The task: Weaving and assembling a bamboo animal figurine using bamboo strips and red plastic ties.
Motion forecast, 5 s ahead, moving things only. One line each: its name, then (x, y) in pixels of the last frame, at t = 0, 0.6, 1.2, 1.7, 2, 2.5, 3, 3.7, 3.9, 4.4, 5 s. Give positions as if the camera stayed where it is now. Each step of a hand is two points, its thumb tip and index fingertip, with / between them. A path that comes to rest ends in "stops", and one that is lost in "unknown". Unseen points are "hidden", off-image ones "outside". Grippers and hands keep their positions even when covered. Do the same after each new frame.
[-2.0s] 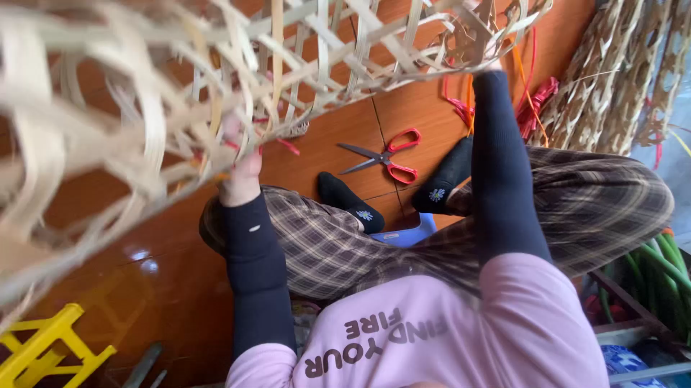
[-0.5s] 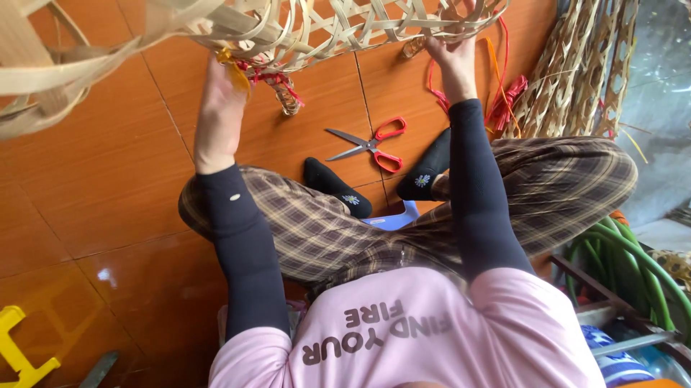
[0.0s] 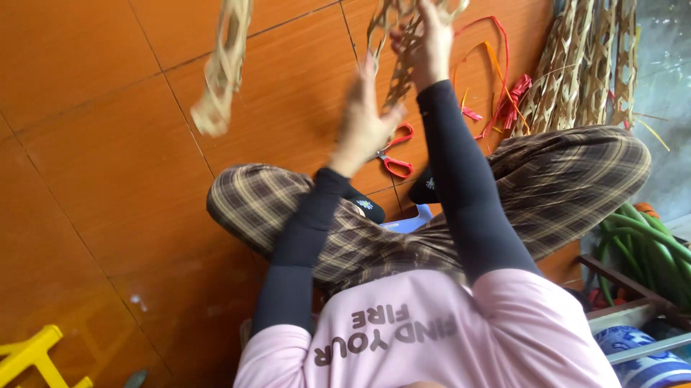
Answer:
woven bamboo animal figurine: (397, 22) (432, 34) (410, 67) (403, 70) (397, 70) outside outside outside outside outside outside
left hand: (401, 107)/(369, 55) (386, 138)/(378, 100) (393, 141)/(370, 95) (389, 142)/(364, 98) (388, 141)/(365, 97) (313, 23)/outside (304, 48)/(284, 30) (304, 90)/(296, 68) (252, 28)/(241, 7) (211, 22)/(229, 9) (200, 64)/(205, 45)
right hand: (425, 1)/(421, 3) (436, 23)/(433, 28) (433, 25)/(431, 34) (427, 26)/(429, 31) (425, 22)/(422, 28) (422, 42)/(436, 34) (444, 29)/outside (432, 29)/(445, 14) (437, 24)/outside (441, 33)/(451, 17) (448, 20)/outside

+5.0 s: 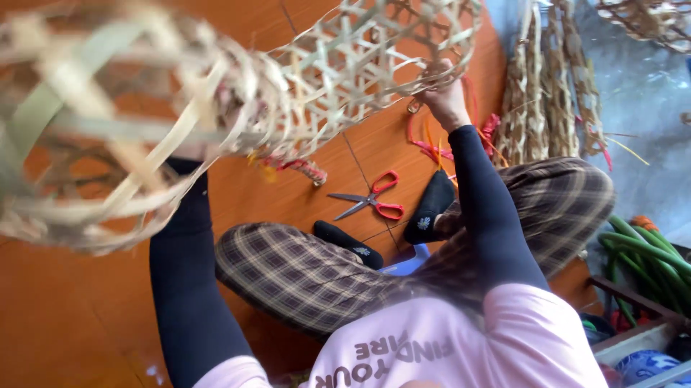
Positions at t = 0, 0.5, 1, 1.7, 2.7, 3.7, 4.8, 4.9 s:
woven bamboo animal figurine: (318, 81) (304, 79) (302, 91) (320, 170) (305, 94) (326, 89) (278, 143) (280, 141)
left hand: (196, 153)/(201, 136) (209, 122)/(207, 101) (258, 151)/(267, 121) (265, 193)/(264, 178) (267, 167)/(253, 137) (278, 150)/(281, 149) (223, 200)/(236, 178) (225, 198)/(242, 180)
right hand: (411, 87)/(426, 69) (404, 93)/(419, 73) (410, 97)/(417, 83) (430, 72)/(425, 59) (417, 104)/(425, 85) (403, 115)/(405, 112) (410, 80)/(417, 71) (410, 84)/(419, 71)

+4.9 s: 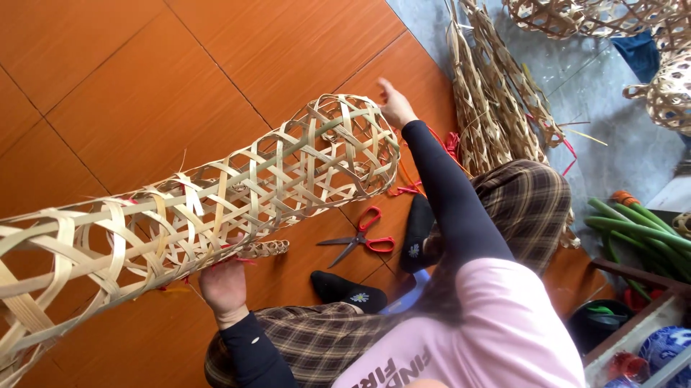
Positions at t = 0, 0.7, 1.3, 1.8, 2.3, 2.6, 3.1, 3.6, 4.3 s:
woven bamboo animal figurine: (248, 194) (266, 195) (240, 191) (242, 173) (236, 217) (240, 217) (239, 222) (244, 200) (236, 200)
left hand: (206, 263)/(219, 240) (221, 262)/(234, 241) (202, 258)/(202, 228) (206, 215)/(210, 193) (263, 194)/(243, 185) (266, 192)/(261, 191) stops
right hand: (366, 103)/(372, 88) (346, 115)/(345, 104) (356, 145)/(354, 128) (376, 144)/(374, 141) (356, 119)/(358, 93) (353, 110)/(361, 93) (357, 117)/(359, 102) (350, 115)/(358, 93) (355, 107)/(358, 88)

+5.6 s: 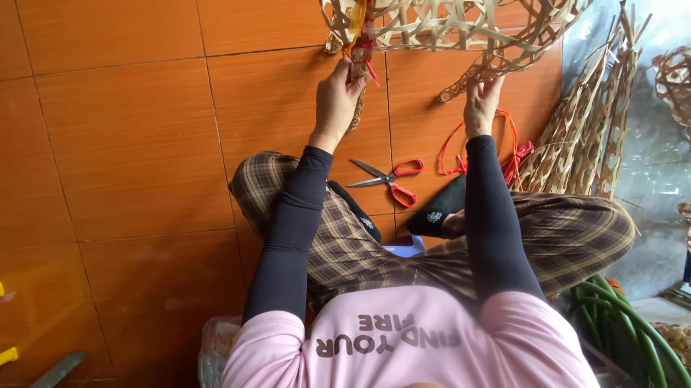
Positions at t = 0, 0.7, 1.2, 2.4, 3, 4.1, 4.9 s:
woven bamboo animal figurine: (432, 24) (431, 20) (431, 20) (431, 20) (431, 20) (410, 11) (405, 19)
long red plastic tie: (456, 130) (456, 130) (456, 130) (401, 128) (383, 172) (362, 142) (355, 139)
left hand: (370, 72)/(359, 63) (354, 124)/(343, 103) (363, 134)/(363, 112) (388, 147)/(391, 137) (371, 103)/(371, 103) (358, 72)/(343, 75) (355, 70)/(347, 56)
right hand: (470, 78)/(500, 55) (424, 159)/(431, 158) (455, 156)/(467, 143) (402, 134)/(389, 142) (385, 112)/(383, 114) (387, 59)/(377, 63) (383, 45)/(361, 52)

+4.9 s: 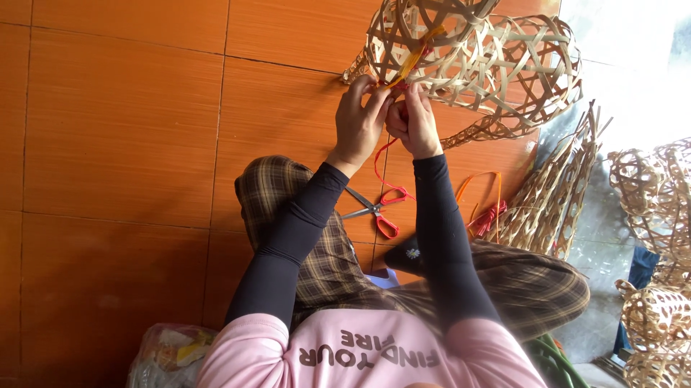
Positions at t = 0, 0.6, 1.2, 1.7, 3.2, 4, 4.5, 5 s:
left hand: (390, 97)/(389, 83) (383, 101)/(388, 88) (383, 98)/(384, 91) (380, 95)/(378, 92) (382, 96)/(388, 84) (384, 90)/(381, 88) (385, 91)/(383, 80) (385, 96)/(387, 86)
right hand: (417, 82)/(395, 84) (410, 80)/(394, 84) (405, 86)/(391, 87) (406, 91)/(393, 79) (409, 82)/(396, 87) (403, 98)/(395, 79) (399, 85)/(388, 88) (401, 86)/(390, 97)

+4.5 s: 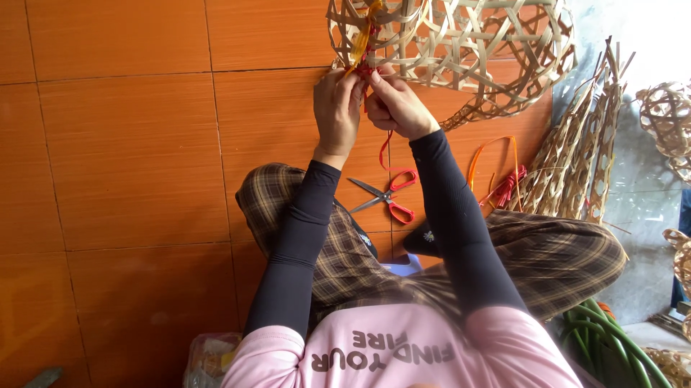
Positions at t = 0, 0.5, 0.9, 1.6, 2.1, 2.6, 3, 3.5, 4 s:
woven bamboo animal figurine: (443, 41) (445, 40) (444, 51) (457, 50) (457, 50) (469, 54) (463, 67) (457, 72) (463, 74)
long red plastic tie: (382, 153) (379, 154) (382, 152) (392, 129) (392, 112) (380, 150) (383, 151) (400, 157) (373, 162)
left hand: (362, 81)/(357, 71) (363, 86)/(363, 75) (359, 79)/(355, 78) (346, 99)/(348, 92) (389, 95)/(387, 91) (398, 112)/(398, 108) (398, 109)/(393, 107) (385, 111)/(387, 114) (381, 112)/(382, 104)
right hand: (377, 72)/(367, 76) (378, 73)/(370, 86) (371, 102)/(371, 64) (391, 88)/(386, 72) (392, 115)/(395, 98) (412, 113)/(403, 91) (406, 106)/(408, 97) (397, 123)/(402, 116) (406, 116)/(410, 116)

